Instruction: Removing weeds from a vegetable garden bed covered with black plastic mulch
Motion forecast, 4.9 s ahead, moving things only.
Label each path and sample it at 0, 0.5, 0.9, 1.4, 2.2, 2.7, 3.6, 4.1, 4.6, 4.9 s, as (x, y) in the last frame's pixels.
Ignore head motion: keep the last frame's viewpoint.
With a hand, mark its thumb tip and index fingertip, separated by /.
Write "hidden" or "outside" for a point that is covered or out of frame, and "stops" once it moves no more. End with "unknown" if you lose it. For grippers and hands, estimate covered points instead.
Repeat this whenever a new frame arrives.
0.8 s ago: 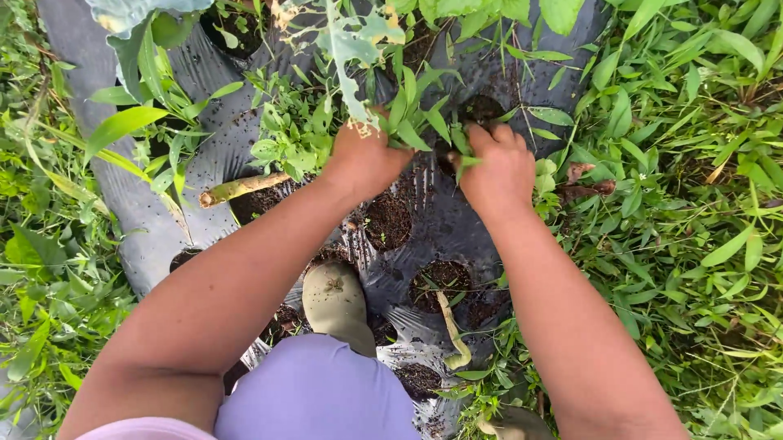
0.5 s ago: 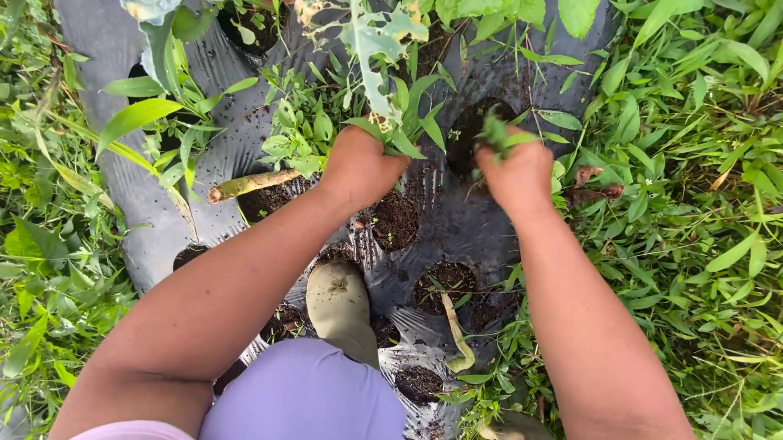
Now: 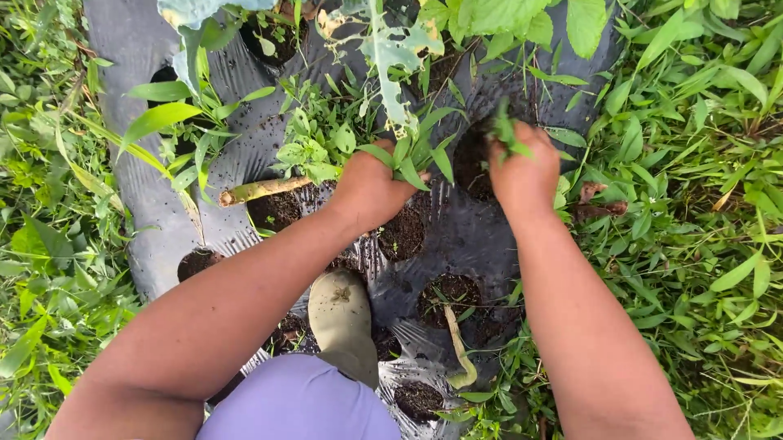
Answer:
bunch of narrow-leaved grassy weeds: (414, 149) (428, 140) (435, 146) (496, 148) (603, 171) hidden hidden hidden hidden hidden
small weed tuft with soil on its roots: (504, 134) (512, 143) (477, 154) hidden hidden hidden hidden hidden hidden hidden
clump of broad-leaved weeds: (316, 144) (316, 144) (316, 144) (316, 144) (328, 149) (338, 140) (327, 128) (327, 126) (413, 109) (312, 124)
left hand: (423, 181)/(408, 174) (444, 168)/(426, 172) (447, 170)/(426, 169) (447, 209)/(441, 160) (367, 195)/(357, 197) (333, 167)/(332, 154) (301, 159)/(304, 146) (303, 162)/(284, 140) (310, 165)/(291, 136) (299, 167)/(297, 160)
right hand: (493, 145)/(503, 133) (501, 161)/(513, 154) (493, 158)/(491, 143) (493, 177)/(509, 143) (601, 207)/(613, 170) (374, 170)/(369, 145) (352, 151)/(358, 110) (351, 135)/(356, 124) (384, 125)/(385, 116) (326, 143)/(325, 109)

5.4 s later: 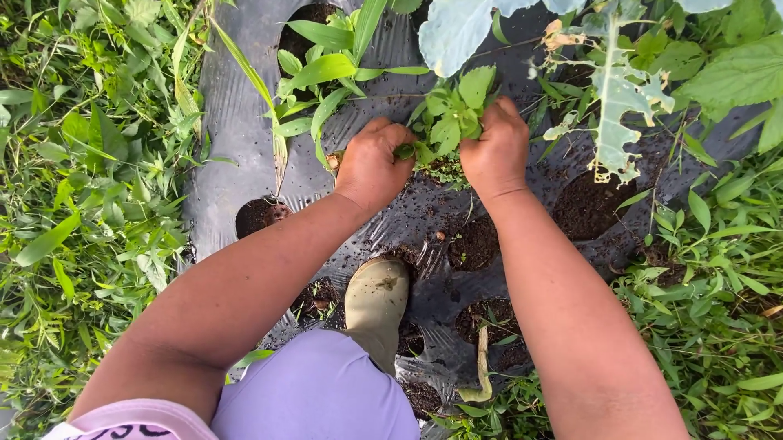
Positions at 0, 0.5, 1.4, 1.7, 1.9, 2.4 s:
clump of broad-leaved weeds: (456, 112) (522, 100) (427, 105) (503, 97) (496, 118) (528, 97)
left hand: (406, 153)/(412, 146) (409, 151)/(413, 147) (398, 167)/(415, 152) (407, 160)/(413, 156) (403, 152)/(410, 147) (424, 173)/(420, 136)
right hand: (465, 117)/(464, 115) (477, 113)/(491, 108) (461, 120)/(457, 99) (496, 114)/(493, 105) (478, 131)/(481, 127) (515, 137)/(508, 133)

